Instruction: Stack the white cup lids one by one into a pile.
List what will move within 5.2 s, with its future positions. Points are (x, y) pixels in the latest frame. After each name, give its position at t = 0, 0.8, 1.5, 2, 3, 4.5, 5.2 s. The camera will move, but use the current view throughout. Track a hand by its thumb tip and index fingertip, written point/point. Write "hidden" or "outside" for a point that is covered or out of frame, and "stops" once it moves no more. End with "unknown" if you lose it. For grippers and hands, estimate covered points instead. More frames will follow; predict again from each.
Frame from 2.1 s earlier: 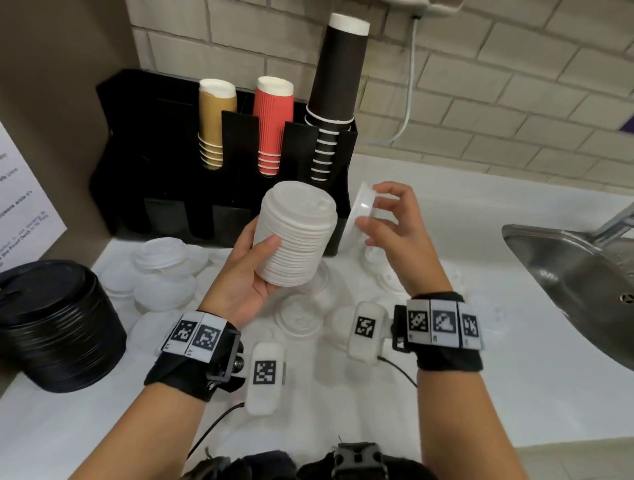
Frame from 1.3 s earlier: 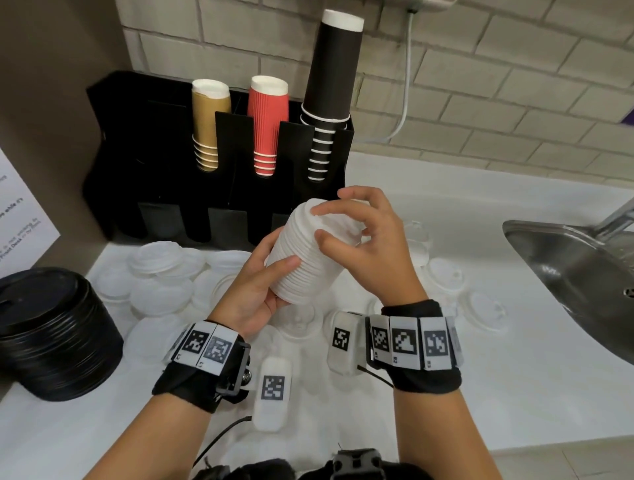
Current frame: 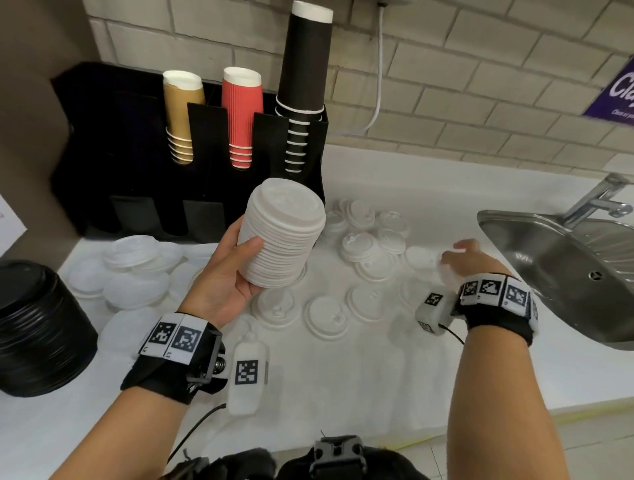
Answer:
tall stack of white cup lids: (280, 234) (296, 235) (278, 225) (269, 225) (283, 238) (267, 230) (270, 227)
white cup lid: (452, 269) (323, 195) hidden hidden hidden hidden hidden
white cup lid: (421, 258) hidden hidden (412, 257) (310, 202) hidden hidden
white cup lid: (358, 246) (358, 246) (358, 246) (358, 246) hidden (379, 251) (356, 211)
left hand: (262, 239)/(263, 212) (277, 243)/(279, 215) (261, 232)/(261, 207) (250, 234)/(252, 207) (262, 246)/(263, 219) (246, 238)/(246, 213) (253, 237)/(249, 211)
right hand: (442, 257)/(456, 247) (312, 213)/(309, 187) (376, 187)/(385, 171) (404, 265)/(408, 250) (300, 216)/(300, 195) (377, 260)/(378, 239) (351, 217)/(366, 184)

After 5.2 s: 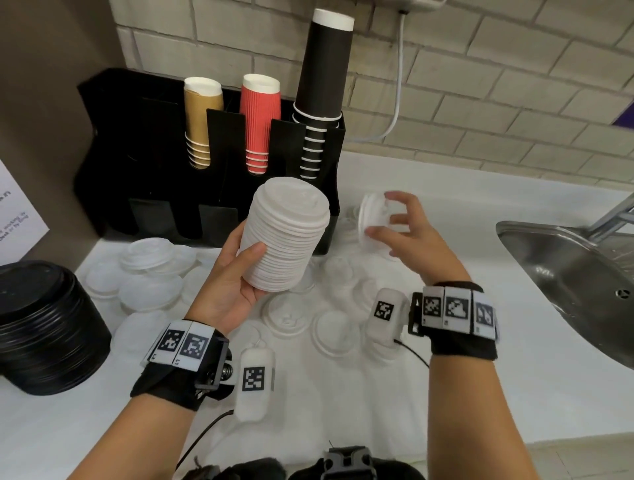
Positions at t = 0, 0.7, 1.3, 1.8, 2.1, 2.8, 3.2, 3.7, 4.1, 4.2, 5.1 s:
tall stack of white cup lids: (284, 235) (301, 239) (278, 226) (268, 216) (264, 216) (263, 215) (266, 216) (274, 216) (283, 222) (285, 224) (275, 206)
white cup lid: (371, 220) (327, 201) hidden hidden hidden hidden hidden hidden hidden hidden hidden
white cup lid: hidden hidden hidden hidden (357, 224) (352, 220) (342, 229) (365, 189) (323, 190) (314, 187) hidden
left hand: (267, 245)/(263, 218) (281, 253)/(279, 222) (257, 239)/(256, 210) (249, 228)/(246, 204) (245, 223)/(242, 205) (236, 229)/(237, 203) (246, 229)/(243, 204) (254, 227)/(253, 203) (270, 228)/(264, 209) (266, 235)/(262, 209) (252, 217)/(253, 196)
right hand: (366, 226)/(383, 193) (321, 220)/(329, 188) (405, 179)/(399, 167) (331, 246)/(337, 217) (352, 239)/(356, 210) (345, 223)/(358, 205) (333, 244)/(337, 217) (357, 179)/(371, 171) (322, 194)/(336, 158) (316, 193)/(323, 163) (389, 181)/(385, 172)

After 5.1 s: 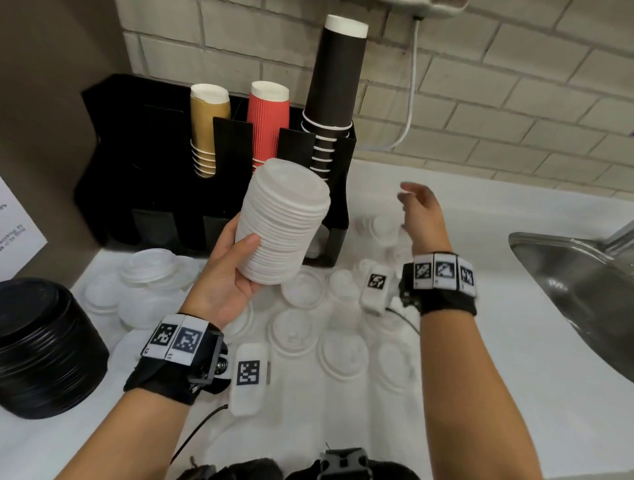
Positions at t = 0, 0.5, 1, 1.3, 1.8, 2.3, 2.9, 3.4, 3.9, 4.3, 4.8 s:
tall stack of white cup lids: (282, 222) (274, 216) (268, 211) (265, 207) (264, 210) (276, 222) (286, 231) (279, 219) (270, 209) (268, 208) (273, 218)
white cup lid: (381, 230) (374, 231) (370, 219) (368, 211) (364, 198) (308, 140) (292, 173) hidden hidden hidden hidden
white cup lid: (422, 242) (422, 242) (422, 242) (422, 242) (422, 242) (422, 242) (422, 242) (411, 237) (405, 235) (401, 234) (392, 174)
left hand: (259, 235)/(259, 209) (252, 230)/(251, 203) (246, 224)/(244, 197) (244, 221)/(241, 196) (245, 223)/(240, 199) (254, 239)/(253, 210) (267, 245)/(265, 216) (257, 235)/(256, 208) (249, 222)/(247, 198) (246, 221)/(244, 197) (249, 229)/(251, 210)
right hand: (402, 194)/(397, 184) (364, 245)/(385, 246) (348, 233)/(369, 233) (357, 234)/(368, 215) (362, 200)/(372, 194) (342, 177)/(357, 151) (299, 195)/(300, 177) (403, 168)/(409, 164) (393, 248)/(403, 241) (393, 237)/(410, 225) (390, 178)/(408, 156)

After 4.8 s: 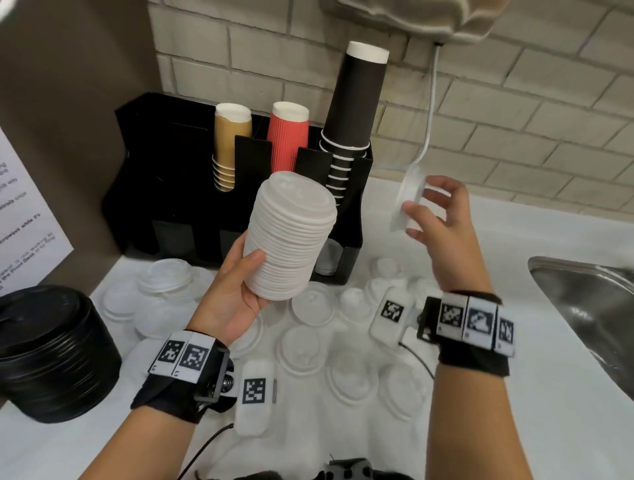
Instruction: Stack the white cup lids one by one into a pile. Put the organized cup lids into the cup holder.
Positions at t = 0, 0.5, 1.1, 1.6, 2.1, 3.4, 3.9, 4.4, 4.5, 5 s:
tall stack of white cup lids: (288, 236) (293, 264) (285, 259) (258, 239) (145, 146) (68, 163) (1, 145) (54, 152) (68, 153) (102, 207)
white cup lid: (408, 197) (319, 219) (302, 215) hidden hidden hidden hidden hidden hidden hidden
left hand: (264, 246)/(267, 226) (274, 280)/(273, 250) (265, 268)/(269, 244) (238, 253)/(248, 225) (118, 162)/(155, 152) (45, 182)/(122, 165) outside/(70, 153) (41, 170)/(111, 156) (68, 175)/(123, 159) (164, 244)/(48, 96)
right hand: (406, 201)/(426, 180) (326, 233)/(325, 210) (312, 233)/(324, 228) (348, 203)/(344, 211) (183, 443)/(123, 383) (95, 387)/(86, 312) (127, 326)/(90, 301) (194, 252)/(177, 202) (187, 246)/(186, 176) (163, 246)/(177, 197)

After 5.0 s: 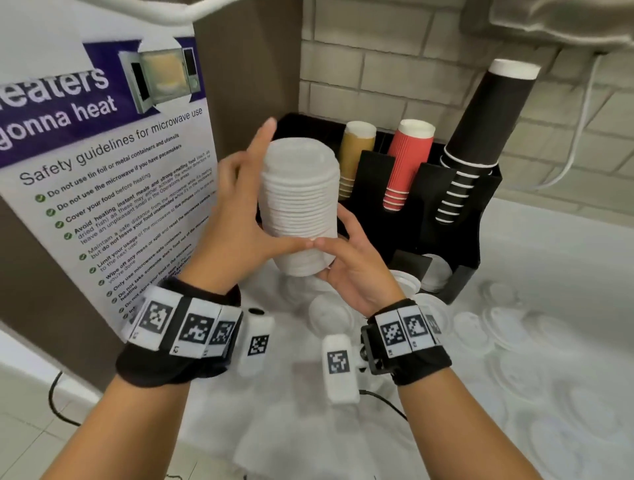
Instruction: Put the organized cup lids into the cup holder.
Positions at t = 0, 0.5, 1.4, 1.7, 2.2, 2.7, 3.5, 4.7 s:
tall stack of white cup lids: (299, 206) (255, 253) (251, 275) (249, 267) stops
short stack of white cup lids: (435, 272) (435, 272) (435, 272) (435, 272) hidden hidden (421, 228) (366, 275)
left hand: (321, 241)/(267, 122) (268, 213)/(263, 217) (267, 241)/(260, 257) (287, 225)/(277, 227) (353, 247)/(364, 244) (349, 253)/(360, 251) (375, 245)/(375, 230) (374, 254)/(379, 242)
right hand: (312, 242)/(321, 202) (277, 292)/(274, 245) (265, 298)/(268, 262) (321, 247)/(325, 220) (419, 246)/(424, 236) (436, 276)/(424, 257) (404, 250)/(415, 191) (362, 297)/(376, 241)

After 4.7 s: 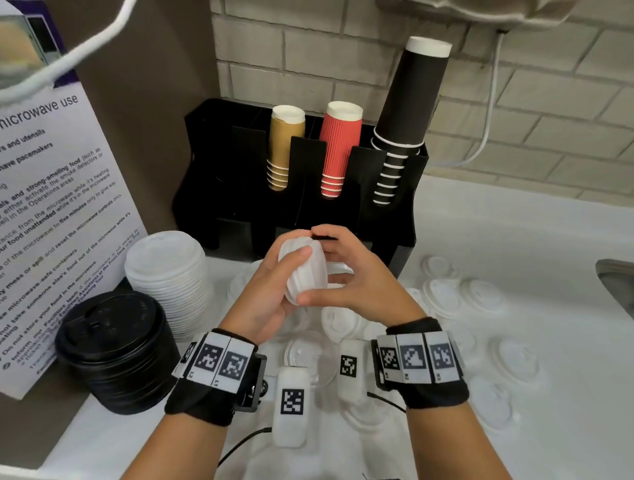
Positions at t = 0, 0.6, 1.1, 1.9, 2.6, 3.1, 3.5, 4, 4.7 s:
short stack of white cup lids: (303, 270) (277, 269) (294, 273) (294, 276) (285, 275) (279, 265) (282, 266) (281, 270) (263, 269)
white cup lid: hidden (350, 261) (312, 272) hidden hidden hidden hidden hidden hidden
white cup lid: (342, 322) (342, 322) (342, 322) (342, 322) (350, 287) (303, 264) (290, 270) hidden hidden
left hand: (309, 248)/(315, 233) (279, 253)/(288, 231) (288, 247)/(314, 233) (302, 252)/(314, 237) (302, 264)/(292, 241) (294, 238)/(289, 227) (283, 238)/(294, 228) (289, 251)/(294, 235) (272, 251)/(264, 234)
right hand: (300, 295)/(310, 233) (349, 275)/(341, 262) (325, 265)/(316, 237) (295, 277)/(302, 241) (352, 270)/(342, 264) (288, 266)/(310, 256) (275, 289)/(289, 234) (265, 297)/(288, 241) (291, 381)/(291, 326)

